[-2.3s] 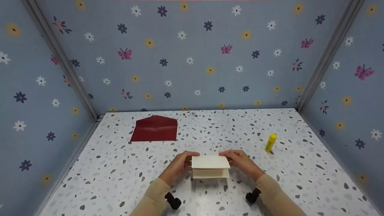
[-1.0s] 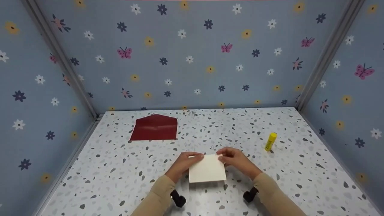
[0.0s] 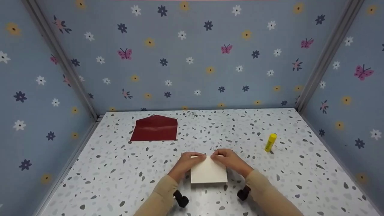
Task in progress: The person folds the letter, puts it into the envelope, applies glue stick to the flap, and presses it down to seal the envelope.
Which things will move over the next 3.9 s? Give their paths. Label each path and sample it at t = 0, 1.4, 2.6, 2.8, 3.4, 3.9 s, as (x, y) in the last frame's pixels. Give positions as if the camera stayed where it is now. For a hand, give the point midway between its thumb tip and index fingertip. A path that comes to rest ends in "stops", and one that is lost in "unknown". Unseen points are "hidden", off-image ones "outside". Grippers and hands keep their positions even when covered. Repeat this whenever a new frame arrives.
folded cream paper letter: (209, 170) (209, 170) (207, 166) (207, 166) (210, 156) (209, 152)
left hand: (201, 153) (197, 154) (191, 149) (191, 149) (195, 150) (202, 155)
right hand: (207, 154) (214, 154) (217, 152) (215, 153) (218, 147) (219, 145)

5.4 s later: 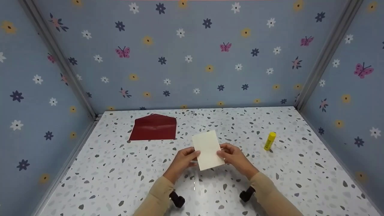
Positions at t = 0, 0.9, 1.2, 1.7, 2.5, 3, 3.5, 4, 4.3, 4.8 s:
red envelope: (154, 128) (154, 128) (154, 128) (154, 128) (154, 128) (154, 128) (155, 128) (156, 130) (159, 131) (162, 133)
left hand: (196, 147) (196, 148) (192, 143) (170, 136) (159, 132) (157, 135) (158, 136) (159, 138) (160, 139) (163, 142)

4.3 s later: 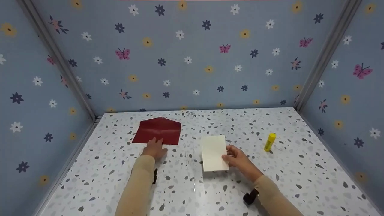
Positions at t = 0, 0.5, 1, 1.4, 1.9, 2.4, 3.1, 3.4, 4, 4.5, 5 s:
folded cream paper letter: (215, 153) (216, 153) (217, 151) (219, 151) (220, 151) (220, 151) (220, 151) (220, 151) (223, 150) stops
red envelope: (158, 132) (162, 134) (169, 138) (172, 141) (178, 147) (183, 151) (188, 156) (189, 156) (199, 161) (204, 164) (205, 165)
left hand: (160, 141) (163, 143) (167, 148) (169, 150) (173, 153) (175, 159) (181, 162) (181, 163) (190, 167) (194, 167) (194, 165)
right hand: (217, 149) (218, 149) (220, 147) (221, 147) (222, 147) (223, 146) (223, 146) (223, 146) (225, 146) stops

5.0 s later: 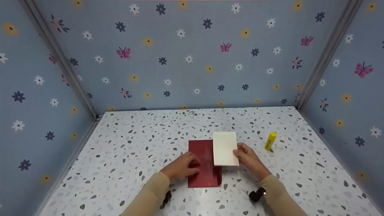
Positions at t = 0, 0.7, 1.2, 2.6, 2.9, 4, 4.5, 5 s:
folded cream paper letter: (226, 149) (226, 148) (227, 148) (228, 149) (228, 148) (231, 144) (226, 140) (225, 139)
red envelope: (205, 163) (205, 163) (205, 163) (205, 162) (205, 162) (204, 160) (206, 155) (207, 150)
left hand: (195, 164) (194, 160) (193, 159) (193, 156) (194, 158) (188, 152) (191, 148) (191, 143)
right hand: (228, 145) (228, 144) (229, 144) (230, 144) (231, 144) (233, 140) (229, 136) (227, 138)

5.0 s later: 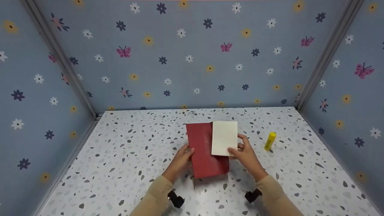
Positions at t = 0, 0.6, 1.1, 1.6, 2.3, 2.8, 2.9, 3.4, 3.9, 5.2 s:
folded cream paper letter: (224, 139) (229, 137) (224, 141) (222, 142) (223, 142) (221, 143) (221, 144) (218, 145) (218, 146) (215, 144)
right hand: (227, 138) (231, 137) (227, 139) (225, 141) (226, 139) (222, 140) (221, 141) (218, 141) (216, 142) (211, 144)

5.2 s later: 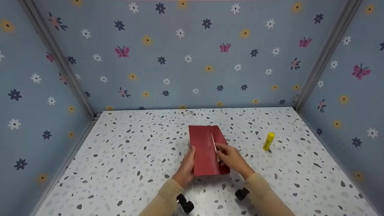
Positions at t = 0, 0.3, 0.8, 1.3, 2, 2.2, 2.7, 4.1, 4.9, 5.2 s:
red envelope: (208, 151) (209, 150) (209, 151) (209, 154) (196, 143) (196, 142) (199, 140) (208, 150) (210, 155) (210, 157)
left hand: (190, 142) (191, 141) (192, 142) (198, 149) (187, 144) (188, 143) (191, 142) (176, 142) (179, 147) (179, 147)
right hand: (210, 145) (210, 145) (211, 145) (212, 147) (222, 142) (221, 142) (213, 145) (226, 147) (230, 145) (230, 144)

